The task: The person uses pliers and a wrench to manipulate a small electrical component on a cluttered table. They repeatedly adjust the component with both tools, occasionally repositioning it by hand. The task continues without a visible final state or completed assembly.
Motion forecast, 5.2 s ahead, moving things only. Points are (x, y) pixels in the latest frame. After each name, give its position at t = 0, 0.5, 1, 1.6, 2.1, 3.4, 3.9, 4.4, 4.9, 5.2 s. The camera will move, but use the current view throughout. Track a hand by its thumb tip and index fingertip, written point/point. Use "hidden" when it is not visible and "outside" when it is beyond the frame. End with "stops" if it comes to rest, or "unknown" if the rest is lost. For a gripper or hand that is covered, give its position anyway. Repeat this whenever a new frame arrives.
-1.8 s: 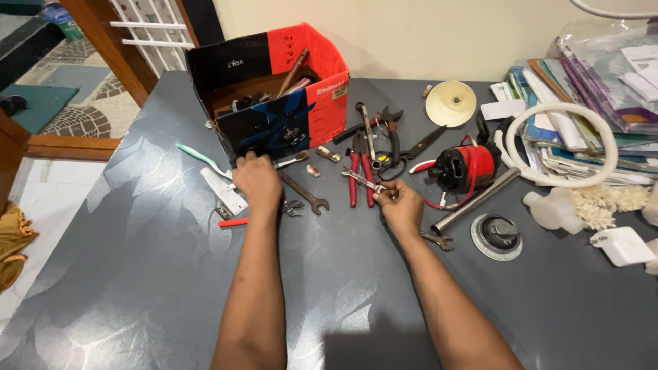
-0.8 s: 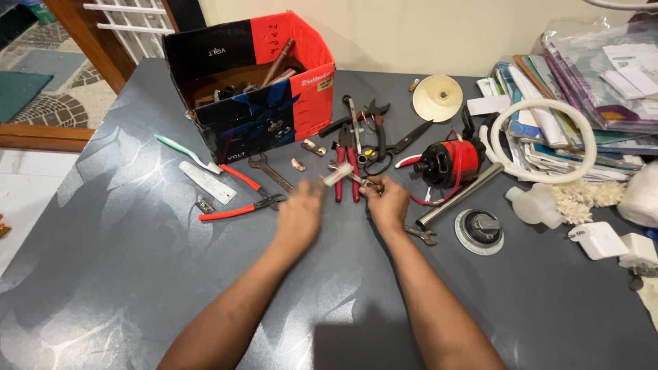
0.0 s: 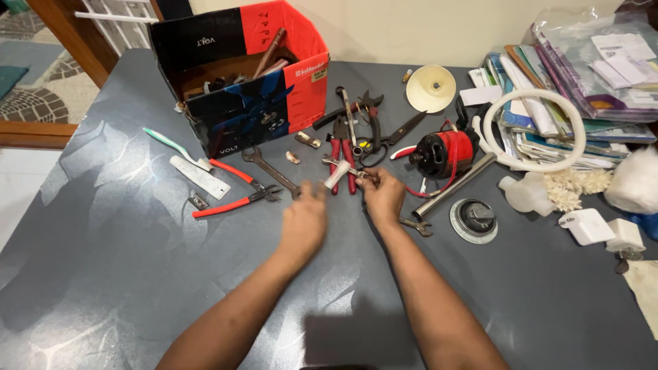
white toothbrush: (330, 183) (308, 174) (312, 172) (329, 176) (346, 190) (309, 166) (347, 190) (311, 167) (260, 156) (261, 158)
small silver wrench: (351, 170) (349, 167) (343, 173) (350, 170) (348, 168) (349, 168) (347, 167) (350, 170) (339, 143) (278, 57)
left hand: (316, 206)/(320, 185) (298, 198)/(298, 173) (301, 193)/(304, 172) (316, 203)/(319, 182) (326, 203)/(329, 190) (301, 190)/(301, 167) (324, 203)/(331, 187) (298, 190)/(304, 165) (255, 167)/(252, 156) (254, 170)/(251, 159)
right hand: (359, 177)/(367, 170) (360, 180)/(367, 173) (359, 180)/(362, 173) (361, 181)/(374, 167) (361, 180)/(373, 167) (361, 180)/(375, 168) (362, 179)/(374, 166) (360, 184)/(373, 170) (357, 154)/(357, 154) (308, 70)/(306, 68)

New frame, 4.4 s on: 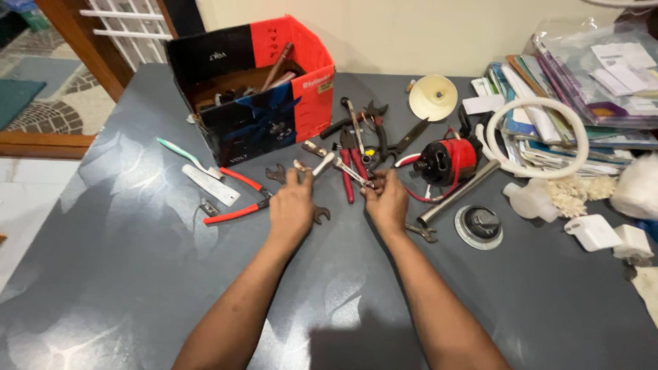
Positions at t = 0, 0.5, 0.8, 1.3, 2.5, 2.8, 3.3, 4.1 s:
white toothbrush: (317, 172) (268, 161) (269, 163) (266, 162) (323, 169) (362, 193) (364, 188) (318, 167)
small silver wrench: (355, 175) (344, 148) (284, 66) hidden hidden hidden hidden hidden
large dark open-end wrench: (284, 180) (284, 180) (284, 180) (292, 189) (362, 173) stops
left hand: (304, 194)/(310, 169) (262, 172)/(259, 162) (261, 175)/(258, 164) (258, 174)/(256, 165) (311, 184)/(315, 168) (345, 215)/(354, 191) (346, 206)/(354, 194) (306, 192)/(309, 166)
right hand: (364, 188)/(377, 175) (361, 159)/(361, 159) (314, 78)/(312, 76) (311, 209)/(321, 200) (379, 188)/(383, 173) (377, 193)/(380, 176) (379, 191)/(385, 170) (376, 180)/(385, 170)

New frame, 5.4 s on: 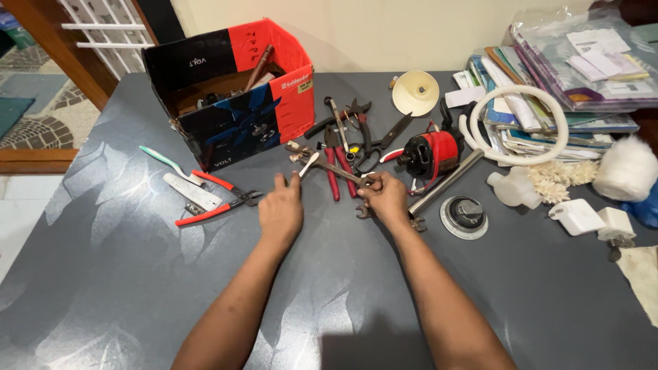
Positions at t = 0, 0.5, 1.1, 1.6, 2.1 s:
white toothbrush: (303, 172) (317, 176) (345, 189) (347, 187) (349, 196)
left hand: (297, 196)/(300, 177) (305, 199)/(309, 180) (324, 209)/(331, 194) (331, 210)/(337, 190) (329, 213)/(335, 195)

